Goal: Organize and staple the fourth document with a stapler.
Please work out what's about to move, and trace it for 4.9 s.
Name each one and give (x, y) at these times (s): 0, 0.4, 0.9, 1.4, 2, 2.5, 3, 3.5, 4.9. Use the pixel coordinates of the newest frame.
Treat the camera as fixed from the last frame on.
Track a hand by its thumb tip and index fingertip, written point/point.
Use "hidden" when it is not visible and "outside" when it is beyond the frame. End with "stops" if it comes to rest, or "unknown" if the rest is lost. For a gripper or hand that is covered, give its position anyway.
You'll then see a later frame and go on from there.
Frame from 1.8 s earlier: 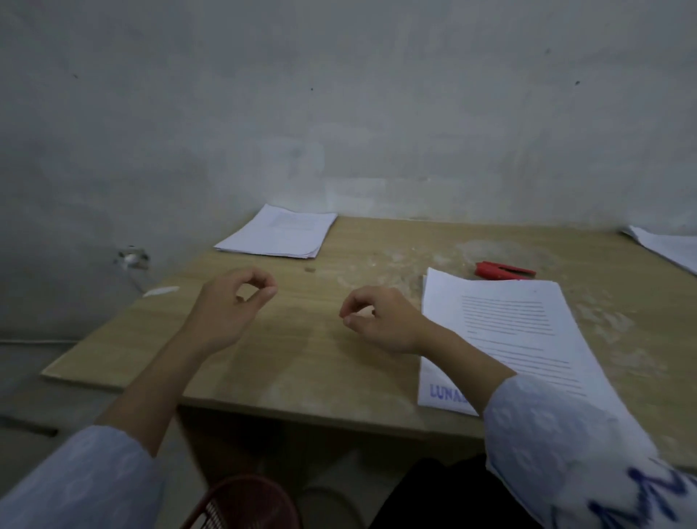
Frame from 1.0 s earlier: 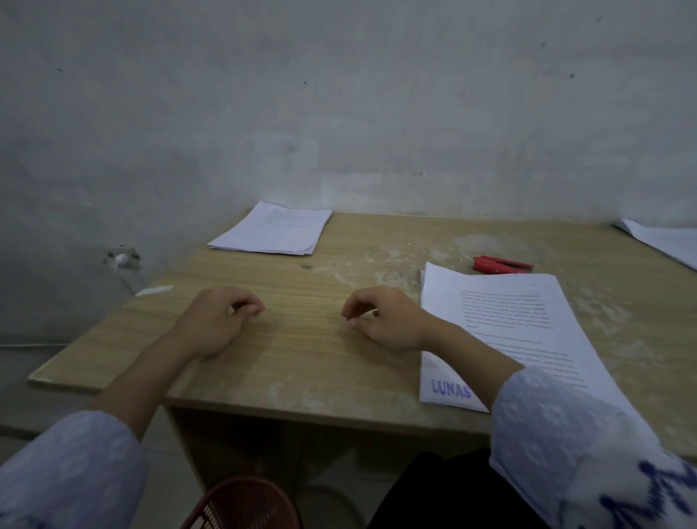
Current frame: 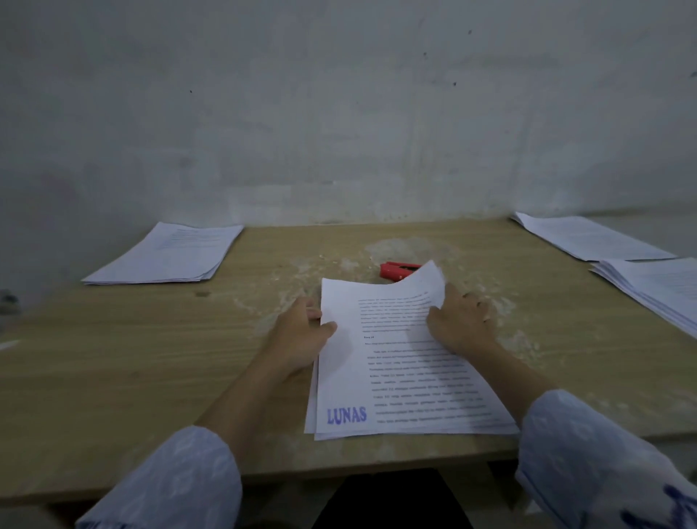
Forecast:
white printed document stamped LUNAS: (397, 349) (393, 341) (352, 274) (357, 227) (368, 226) (373, 260) (376, 294) (400, 296) (381, 312)
left hand: (332, 320)/(314, 297) (326, 320)/(307, 297) (284, 252)/(291, 248) (293, 224)/(293, 219) (318, 241)/(308, 230) (319, 257)/(322, 259) (297, 222)/(307, 219) (329, 219)/(340, 218) (304, 216)/(319, 239)
right hand: (439, 313)/(450, 290) (446, 301)/(434, 291) (413, 251)/(410, 246) (418, 235)/(424, 217) (422, 232)/(417, 222) (424, 259)/(412, 244) (427, 285)/(414, 267) (371, 203)/(353, 195) (387, 205)/(391, 216)

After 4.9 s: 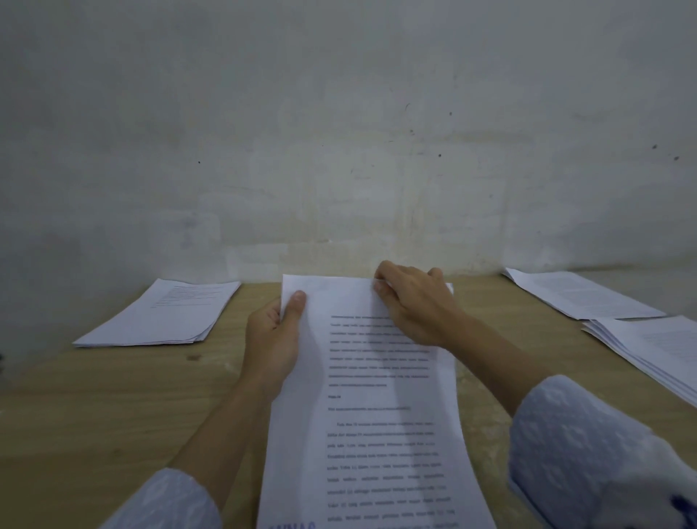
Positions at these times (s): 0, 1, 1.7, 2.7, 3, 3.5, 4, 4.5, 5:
white printed document stamped LUNAS: (368, 398) (384, 430) (378, 418) (371, 416) (371, 417) (371, 417) (375, 427) (383, 429) (369, 417)
red stapler: hidden (400, 335) (383, 294) (345, 303) (346, 304) (342, 305) (352, 314) (396, 332) (424, 339)
left hand: (298, 287)/(312, 308) (320, 348)/(323, 364) (320, 338)/(326, 336) (323, 330)/(327, 335) (323, 330)/(328, 334) (322, 329)/(325, 338) (326, 339)/(330, 346) (325, 340)/(331, 341) (327, 342)/(333, 327)
right hand: (377, 276)/(381, 286) (404, 335)/(406, 318) (368, 278)/(369, 282) (335, 270)/(336, 291) (334, 271)/(334, 292) (332, 272)/(338, 293) (341, 287)/(340, 302) (382, 335)/(386, 319) (337, 332)/(336, 323)

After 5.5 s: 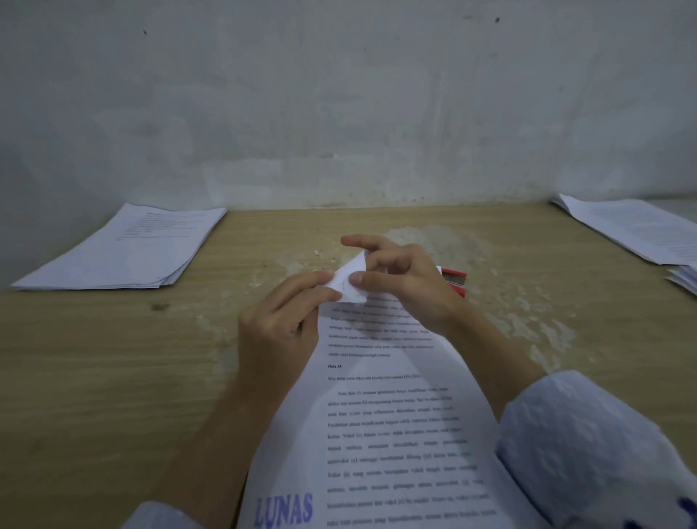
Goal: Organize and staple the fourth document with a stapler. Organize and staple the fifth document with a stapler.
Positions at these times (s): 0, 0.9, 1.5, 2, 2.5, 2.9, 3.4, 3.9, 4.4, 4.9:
white printed document stamped LUNAS: (370, 376) (372, 377) (344, 296) (258, 239) (149, 225) (151, 252) (153, 255) (154, 255) (134, 242) (134, 242)
left hand: (315, 289)/(331, 288) (325, 264)/(328, 260) (205, 208)/(222, 213) (94, 179)/(131, 194) (53, 223)/(61, 221) (88, 237)/(90, 211) (114, 244)/(93, 230) (116, 234)/(100, 223) (206, 240)/(214, 208) (518, 339)/(520, 302)
right hand: (346, 282)/(368, 294) (355, 247)/(342, 279) (395, 212)/(411, 194) (327, 185)/(327, 190) (209, 205)/(204, 209) (187, 220)/(199, 221) (161, 239)/(199, 234) (162, 245)/(200, 238) (249, 245)/(254, 229) (550, 320)/(534, 302)

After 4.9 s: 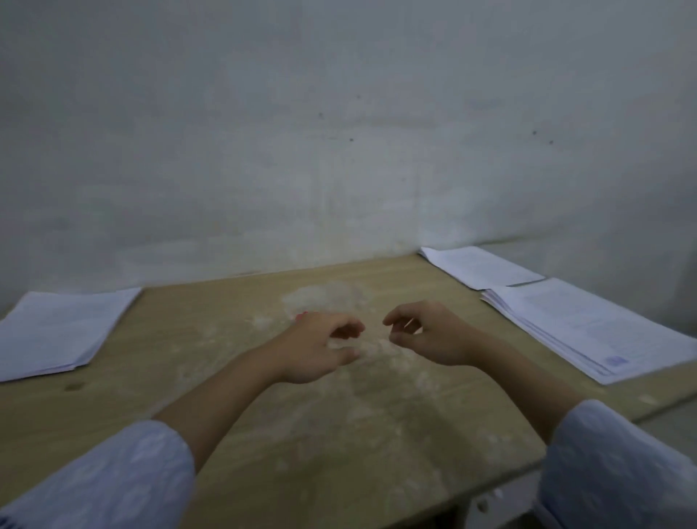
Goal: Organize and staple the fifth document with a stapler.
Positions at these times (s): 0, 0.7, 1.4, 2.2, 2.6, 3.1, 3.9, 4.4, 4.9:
white printed document stamped LUNAS: (583, 324) (583, 324) (580, 353) (403, 365) (360, 351) (325, 315) (319, 285) (327, 297) (324, 282)
left hand: (365, 346)/(369, 324) (501, 307)/(494, 304) (512, 301)/(507, 305) (357, 288)/(351, 288) (297, 291)/(303, 294) (261, 253)/(262, 241) (276, 281)/(271, 279) (279, 293)/(277, 287) (249, 264)/(277, 269)
right hand: (389, 333)/(383, 324) (522, 298)/(509, 285) (499, 315)/(501, 316) (355, 308)/(356, 290) (369, 289)/(393, 263) (373, 266)/(378, 240) (362, 268)/(357, 255) (370, 277)/(363, 256) (367, 267)/(362, 252)

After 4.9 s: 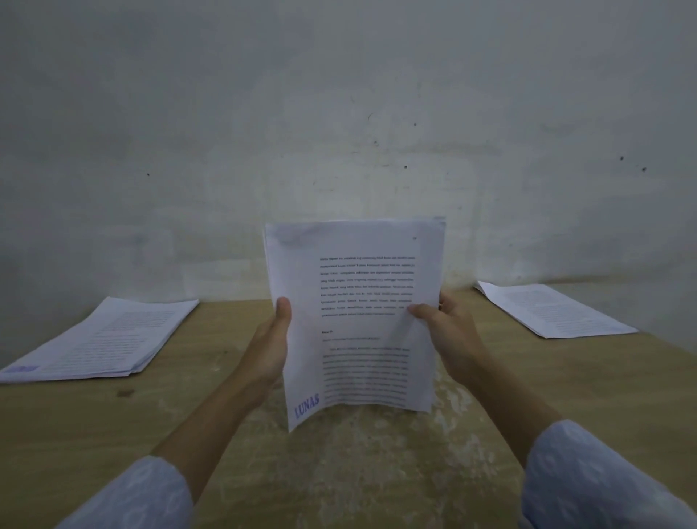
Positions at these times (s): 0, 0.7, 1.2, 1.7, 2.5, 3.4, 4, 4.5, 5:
white printed document stamped LUNAS: (357, 322) (358, 322) (358, 325) (363, 323) (364, 326) (354, 397) (355, 450) (350, 451) (359, 456)
left hand: (284, 293)/(313, 300) (281, 251)/(301, 252) (290, 255)/(306, 245) (298, 256)/(312, 239) (305, 241)/(324, 244) (280, 292)/(295, 300) (306, 381)/(303, 374) (300, 368)/(304, 367) (284, 359)/(286, 382)
right hand: (410, 305)/(406, 288) (437, 234)/(425, 256) (387, 225)/(392, 186) (333, 213)/(327, 220) (334, 226)/(330, 219) (374, 271)/(371, 271) (363, 339)/(355, 336) (359, 338)/(353, 344) (365, 341)/(357, 353)

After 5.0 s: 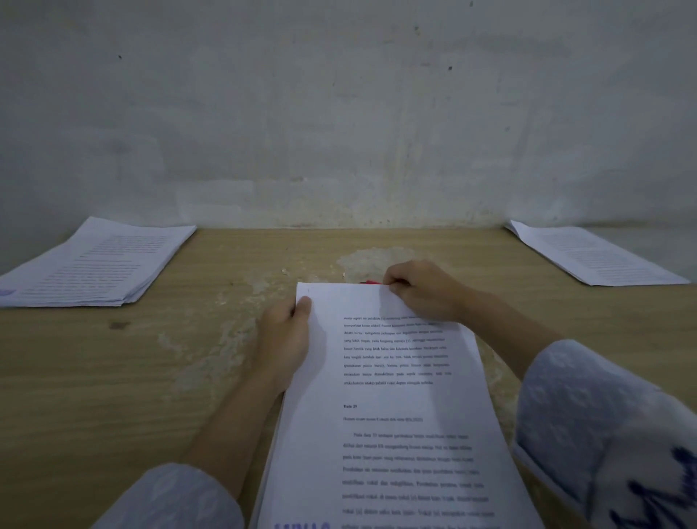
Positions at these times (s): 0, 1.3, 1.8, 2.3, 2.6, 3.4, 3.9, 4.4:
red stapler: (372, 282) (366, 228) (347, 258) (344, 258) (343, 258) (359, 251) (390, 287) (389, 290)
left hand: (304, 296)/(308, 322) (319, 290)/(320, 295) (323, 290)/(326, 295) (320, 290)/(323, 296) (321, 291)/(325, 298) (320, 294)/(323, 303) (322, 300)/(334, 304) (325, 295)/(335, 304)
right hand: (397, 280)/(386, 293) (366, 179)/(369, 194) (350, 205)/(348, 232) (346, 212)/(348, 238) (348, 213)/(349, 241) (353, 215)/(355, 222) (375, 298)/(377, 279) (378, 303)/(376, 276)

